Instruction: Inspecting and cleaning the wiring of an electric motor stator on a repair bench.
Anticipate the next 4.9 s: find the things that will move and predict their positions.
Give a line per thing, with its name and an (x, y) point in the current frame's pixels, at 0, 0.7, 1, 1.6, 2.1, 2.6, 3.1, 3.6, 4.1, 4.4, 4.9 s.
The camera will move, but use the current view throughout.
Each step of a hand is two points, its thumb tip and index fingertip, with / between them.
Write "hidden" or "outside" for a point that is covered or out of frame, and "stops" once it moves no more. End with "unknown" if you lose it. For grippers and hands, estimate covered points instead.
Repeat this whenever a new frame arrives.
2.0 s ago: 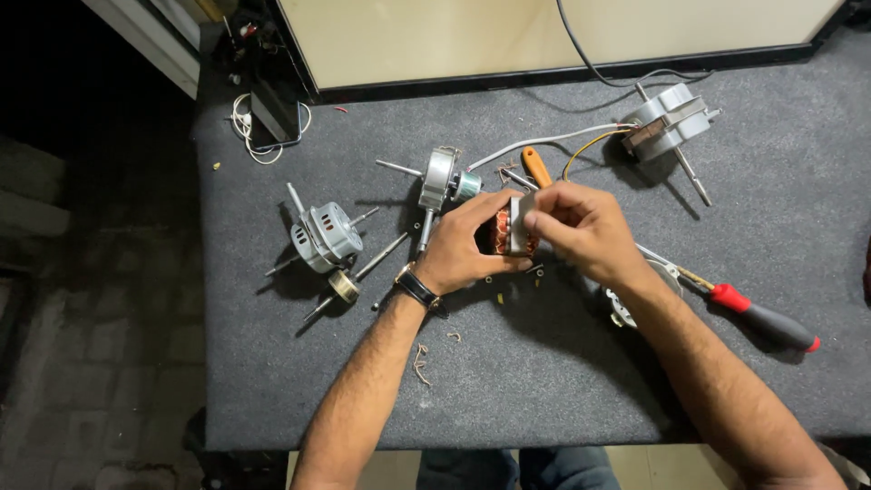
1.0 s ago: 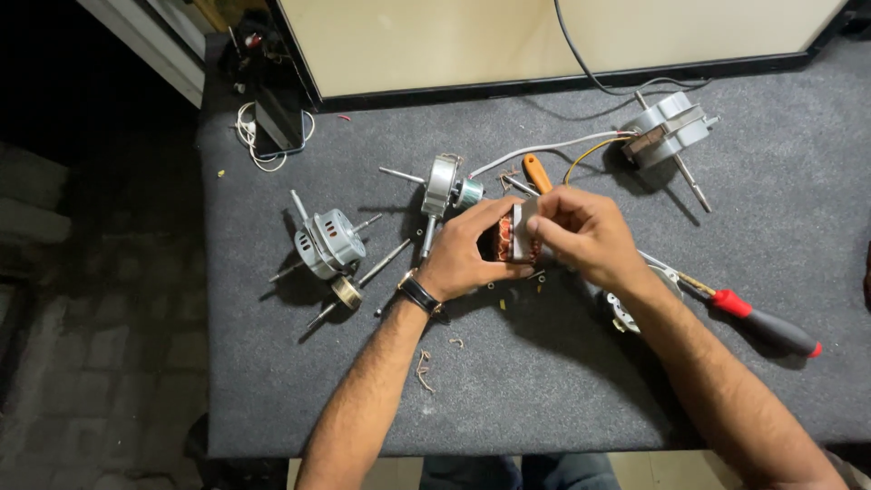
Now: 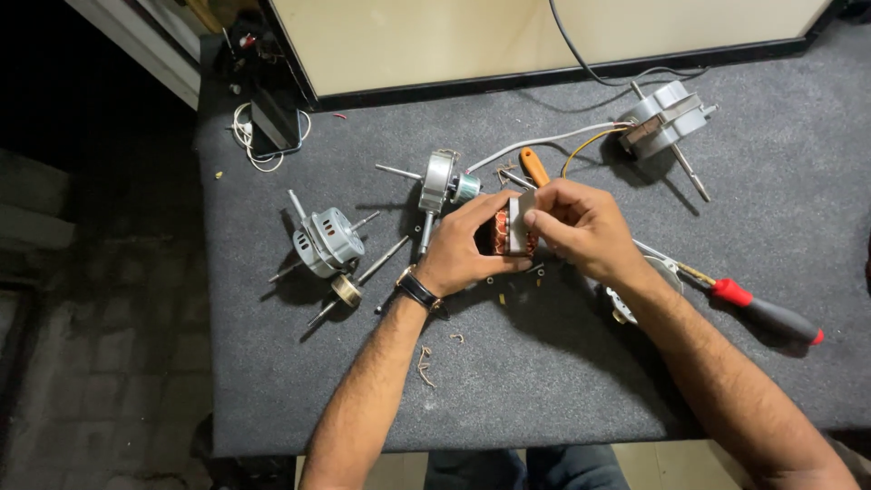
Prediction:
small gray piece of sandpaper: (525, 208) (523, 211) (527, 207) (517, 225) (515, 225) (545, 188) (531, 204) (531, 207) (529, 205) (523, 215) (525, 211)
right hand: (527, 217)/(531, 217) (522, 217)/(524, 218) (526, 219)/(527, 218) (521, 229)/(523, 230) (518, 231)/(520, 231) (539, 204)/(544, 196) (530, 211)/(535, 210) (529, 212)/(533, 212) stops

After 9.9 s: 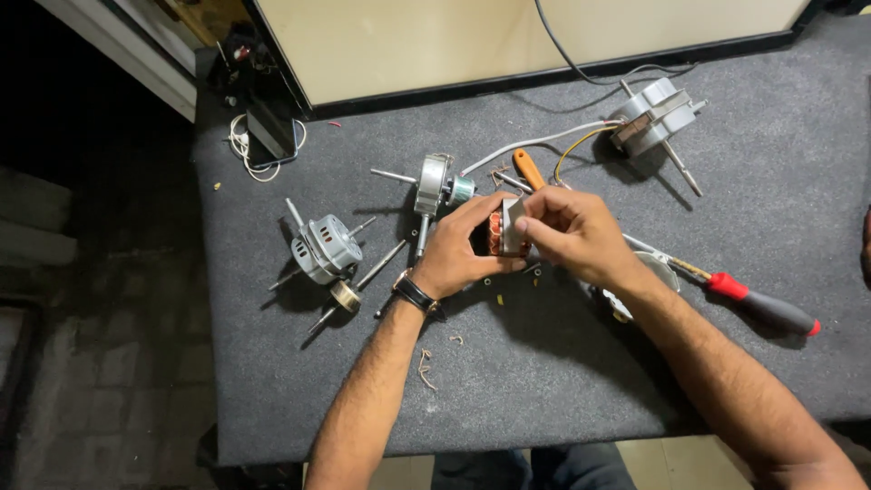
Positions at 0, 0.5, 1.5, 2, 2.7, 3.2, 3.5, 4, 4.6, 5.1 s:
small gray piece of sandpaper: (516, 218) (512, 221) (514, 217) (514, 219) (564, 174) (573, 171) (570, 171) (569, 170) (568, 169) (531, 205)
left hand: (529, 269)/(517, 197) (528, 268)/(516, 195) (527, 268)/(515, 196) (529, 269)/(517, 196) (526, 267)/(515, 195) (528, 268)/(517, 199) (528, 273)/(517, 206) (525, 251)/(514, 214) (496, 212)/(507, 199) (533, 272)/(515, 196)
right hand: (518, 223)/(520, 225) (516, 225)/(516, 225) (518, 220)/(522, 222) (519, 224)/(517, 225) (562, 184)/(570, 187) (571, 179)/(576, 183) (567, 176)/(572, 183) (566, 176)/(571, 181) (565, 174)/(569, 179) (531, 208)/(536, 209)

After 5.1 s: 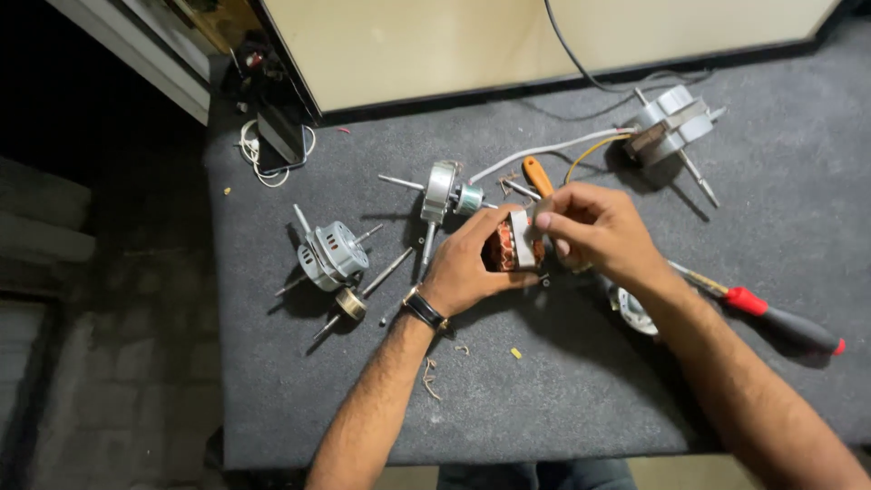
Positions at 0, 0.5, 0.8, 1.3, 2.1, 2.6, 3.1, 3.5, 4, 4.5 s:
small gray piece of sandpaper: (539, 216) (530, 229) (522, 236) (527, 228) (524, 227) (524, 225) (524, 227) (531, 215) stops
right hand: (538, 219)/(543, 221) (527, 236)/(532, 238) (521, 242)/(529, 241) (524, 237)/(533, 242) (526, 232)/(539, 239) (524, 230)/(534, 237) (525, 233)/(536, 240) (528, 223)/(539, 231) stops

